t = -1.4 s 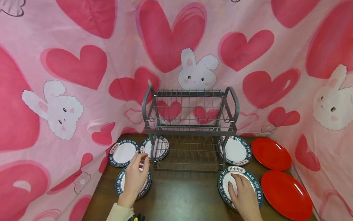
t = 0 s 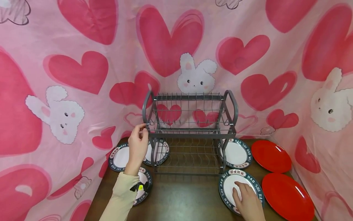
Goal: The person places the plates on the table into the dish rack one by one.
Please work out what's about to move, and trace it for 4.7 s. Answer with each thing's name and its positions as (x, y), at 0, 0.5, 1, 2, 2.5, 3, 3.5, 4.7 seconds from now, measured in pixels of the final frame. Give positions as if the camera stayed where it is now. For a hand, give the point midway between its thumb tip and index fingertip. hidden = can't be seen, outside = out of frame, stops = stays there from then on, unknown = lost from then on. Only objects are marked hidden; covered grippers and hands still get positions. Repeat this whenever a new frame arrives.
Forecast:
white plate with dark teal lettered rim: (241, 192) (241, 192) (241, 192) (241, 192) (241, 193) (242, 192) (244, 190) (258, 175)
right hand: (235, 190) (247, 191) (264, 198) (265, 206) (265, 210) (267, 205) (267, 191) (283, 167)

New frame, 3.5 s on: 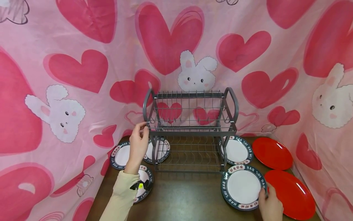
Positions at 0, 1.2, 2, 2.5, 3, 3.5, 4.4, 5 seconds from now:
white plate with dark teal lettered rim: (244, 187) (259, 172) (272, 151) (279, 137) (283, 117) (272, 100) (244, 91) (236, 91)
right hand: (268, 188) (283, 164) (305, 141) (314, 126) (319, 105) (307, 86) (268, 73) (255, 73)

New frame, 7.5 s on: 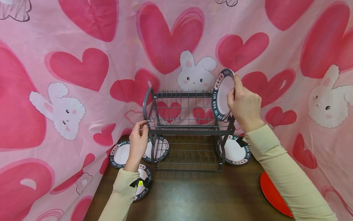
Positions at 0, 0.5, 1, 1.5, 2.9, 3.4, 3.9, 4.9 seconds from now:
right hand: (235, 81) (236, 82) (237, 83) (237, 84) (253, 121) (259, 136) (264, 149) (273, 165)

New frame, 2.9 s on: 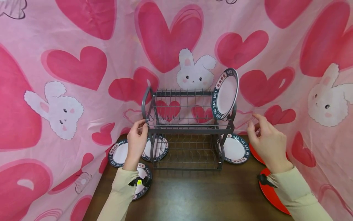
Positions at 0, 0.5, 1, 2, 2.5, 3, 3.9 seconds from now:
right hand: (253, 120) (259, 135) (264, 148) (273, 164) (277, 170) (282, 176) (295, 190)

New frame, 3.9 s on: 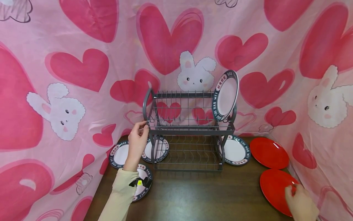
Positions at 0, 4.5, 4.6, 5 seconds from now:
red plate: (283, 193) hidden hidden (286, 185)

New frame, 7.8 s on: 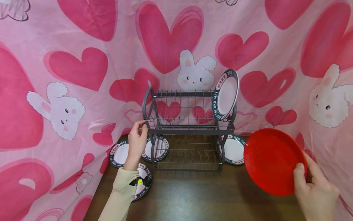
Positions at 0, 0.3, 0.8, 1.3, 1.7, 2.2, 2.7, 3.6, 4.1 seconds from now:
red plate: (275, 162) (276, 160) (277, 157) (279, 154) (280, 149) (274, 137) (265, 117) (244, 99) (234, 91)
right hand: (306, 157) (306, 154) (311, 151) (317, 148) (317, 144) (312, 133) (305, 116) (267, 88) (250, 80)

